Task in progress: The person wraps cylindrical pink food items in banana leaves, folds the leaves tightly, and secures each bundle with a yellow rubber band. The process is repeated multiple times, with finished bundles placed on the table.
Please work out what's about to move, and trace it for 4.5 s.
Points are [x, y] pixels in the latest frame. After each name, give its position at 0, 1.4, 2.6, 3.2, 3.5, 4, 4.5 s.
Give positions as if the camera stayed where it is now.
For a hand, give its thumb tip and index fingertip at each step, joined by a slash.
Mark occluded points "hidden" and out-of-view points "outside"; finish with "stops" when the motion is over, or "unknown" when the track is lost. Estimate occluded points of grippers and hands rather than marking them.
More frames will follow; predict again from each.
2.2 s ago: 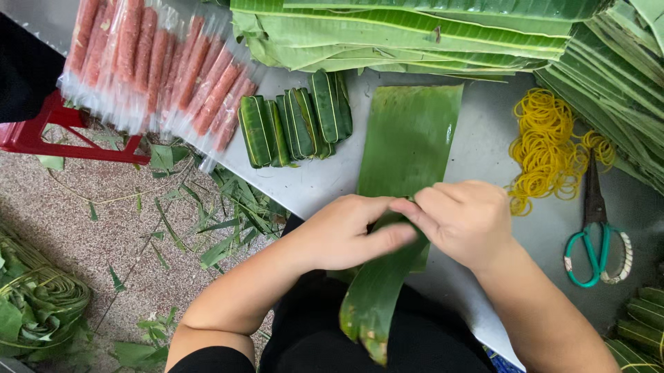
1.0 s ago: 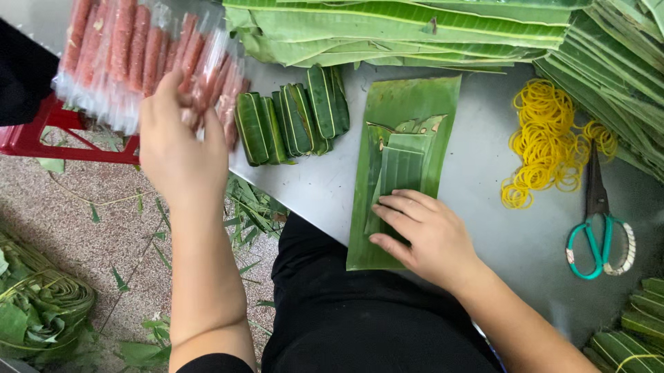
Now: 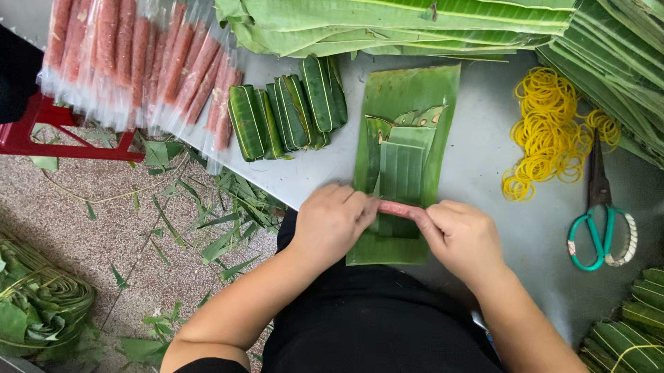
outer banana leaf wrapper: [403, 166] [400, 168] [402, 162] [406, 143] [406, 154] [405, 143] [402, 135]
narrow banana leaf lining strip: [403, 166] [400, 145] [390, 184] [407, 177] hidden hidden hidden
left hand: [375, 212]/[360, 214] [383, 195]/[390, 180] [365, 237]/[386, 221] [388, 208]/[388, 168] [386, 222]/[385, 204] [389, 209]/[395, 187] [394, 184]/[395, 163]
right hand: [415, 214]/[430, 225] [405, 194]/[405, 173] [393, 265]/[399, 204] [395, 226]/[399, 198] [402, 222]/[405, 201] [404, 207]/[408, 185] [410, 186]/[409, 159]

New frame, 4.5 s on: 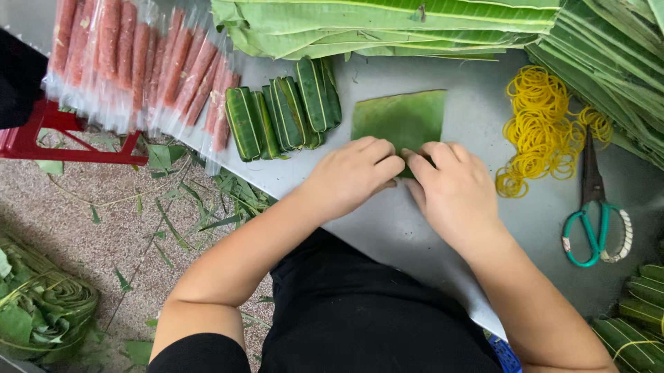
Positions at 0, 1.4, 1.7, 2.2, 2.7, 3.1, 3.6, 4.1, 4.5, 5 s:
outer banana leaf wrapper: [399, 135] [375, 190] [388, 190] [394, 201] [407, 232] [394, 240] [415, 222] [424, 247] [412, 218] [419, 229]
left hand: [392, 183]/[393, 162] [393, 196]/[388, 162] [398, 214]/[400, 161] [389, 255]/[392, 161] [384, 233]/[417, 210] [385, 231]/[405, 247] [398, 259]/[422, 188] [412, 267]/[424, 200] [415, 256]/[409, 185] [416, 274]/[416, 182]
right hand: [408, 185]/[406, 158] [383, 239]/[374, 198] [387, 243]/[385, 200] [397, 249]/[396, 193] [395, 234]/[391, 214] [379, 243]/[384, 215] [429, 199]/[418, 187] [434, 212]/[423, 210] [521, 140]/[534, 132] [577, 153]/[579, 154]

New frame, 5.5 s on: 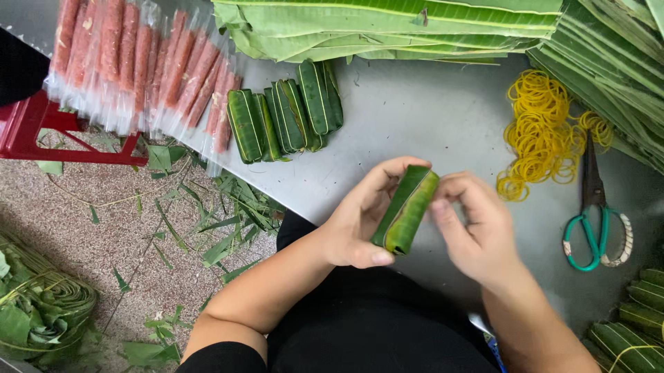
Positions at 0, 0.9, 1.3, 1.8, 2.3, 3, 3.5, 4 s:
outer banana leaf wrapper: [406, 209] [342, 151] [394, 224] [389, 222] [233, 105] [225, 113] stops
yellow rubber band: [506, 159] [384, 205] [424, 216] [415, 221] hidden hidden hidden hidden
large banana leaf sheet: hidden outside outside outside outside [378, 48] [382, 83] [429, 76]
left hand: [390, 269]/[422, 172] [358, 197]/[349, 129] [410, 252]/[383, 187] [382, 270]/[403, 172] [276, 177]/[265, 111] [294, 130]/[300, 83] [274, 112]/[296, 103] [290, 139]/[289, 107]
right hand: [442, 199]/[442, 200] [430, 258]/[408, 248] [412, 223]/[393, 190] [424, 190]/[399, 183] [406, 20]/outside [397, 161]/[401, 155] [427, 164]/[410, 162] [412, 208]/[403, 188]

